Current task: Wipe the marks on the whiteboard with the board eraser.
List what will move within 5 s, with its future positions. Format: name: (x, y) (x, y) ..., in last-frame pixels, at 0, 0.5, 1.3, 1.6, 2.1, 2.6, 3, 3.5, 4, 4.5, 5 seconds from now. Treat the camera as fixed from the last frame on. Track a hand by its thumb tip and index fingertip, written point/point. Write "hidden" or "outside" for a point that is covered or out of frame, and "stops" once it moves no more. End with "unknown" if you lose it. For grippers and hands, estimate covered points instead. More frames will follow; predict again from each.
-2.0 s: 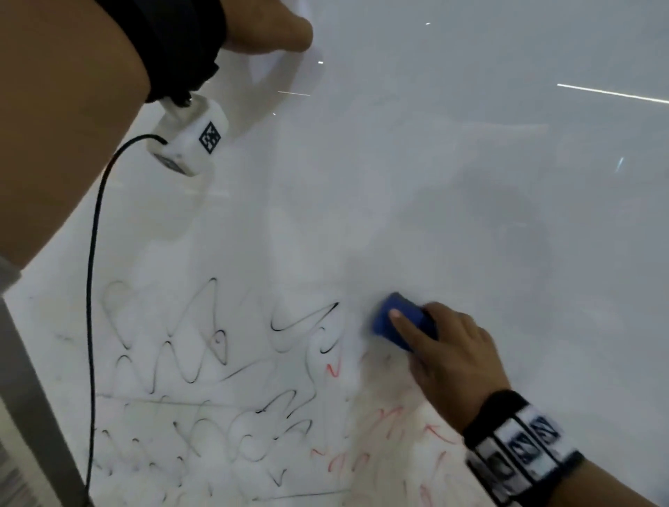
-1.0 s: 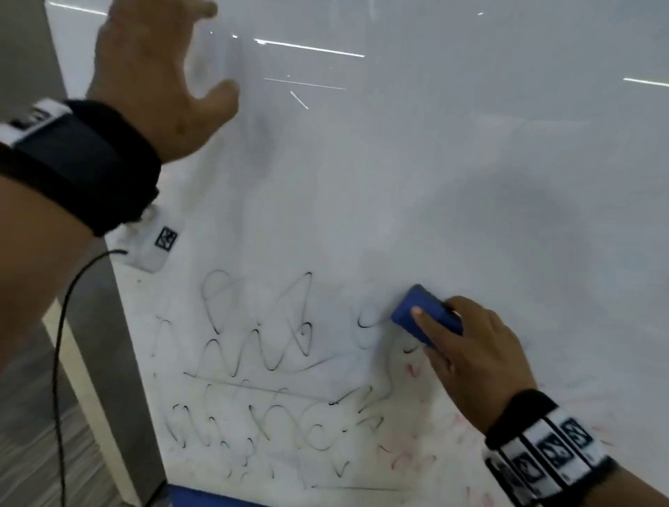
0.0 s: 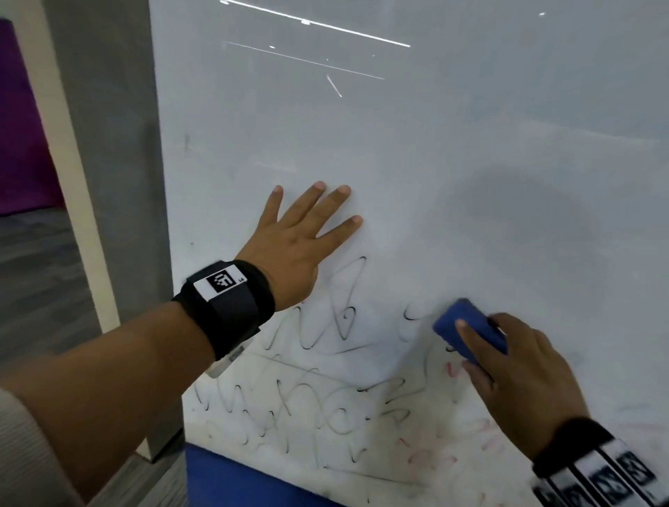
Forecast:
blue board eraser: (469, 330) (425, 305) (347, 276) (379, 299) (313, 273) (182, 121) (196, 132) (288, 278) (201, 246) (176, 238) (230, 274)
left hand: (293, 254)/(350, 216) (294, 259)/(353, 215) (182, 192)/(158, 155) (169, 184)/(178, 176) (171, 193)/(192, 178) (167, 202)/(184, 167) (165, 205)/(191, 172) (167, 224)/(192, 194) (164, 248)/(190, 212) (165, 255)/(186, 225) (170, 260)/(188, 232)
right hand: (469, 378)/(465, 327) (444, 359)/(427, 308) (368, 326)/(349, 281) (395, 344)/(377, 295) (326, 326)/(308, 275) (203, 153)/(180, 106) (217, 173)/(199, 130) (321, 312)/(284, 278) (226, 283)/(208, 252) (186, 258)/(169, 225) (237, 318)/(230, 270)

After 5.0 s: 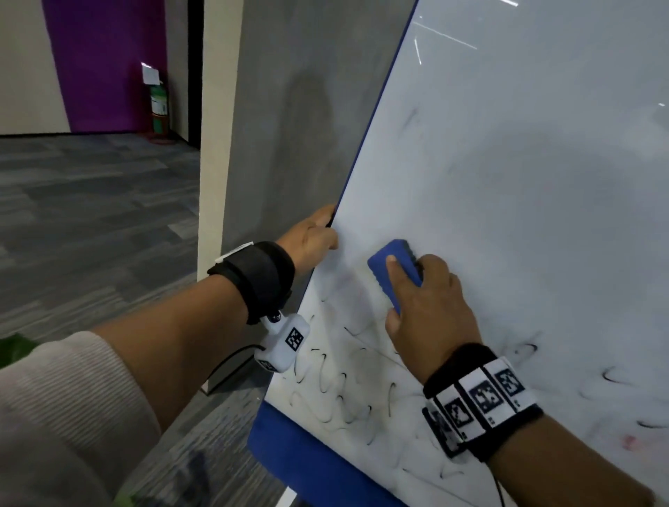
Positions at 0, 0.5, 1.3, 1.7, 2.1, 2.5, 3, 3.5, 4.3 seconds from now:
blue board eraser: (396, 273) (381, 301) (338, 309) (328, 313) (313, 343) (315, 367) (310, 371) (298, 369) (289, 411)
left hand: (334, 243)/(352, 214) (329, 238)/(355, 223) (336, 232)/(350, 221) (335, 232)/(347, 234) (324, 264)/(323, 261) (315, 271)/(315, 270) (306, 315)/(302, 321) (291, 339)/(292, 339) (291, 348)/(296, 345)
right hand: (397, 323)/(397, 269) (370, 334)/(381, 282) (332, 318)/(342, 334) (324, 325)/(335, 340) (308, 356)/(320, 370) (308, 380)/(319, 390) (302, 384)/(315, 394) (293, 383)/(306, 394) (284, 421)/(296, 430)

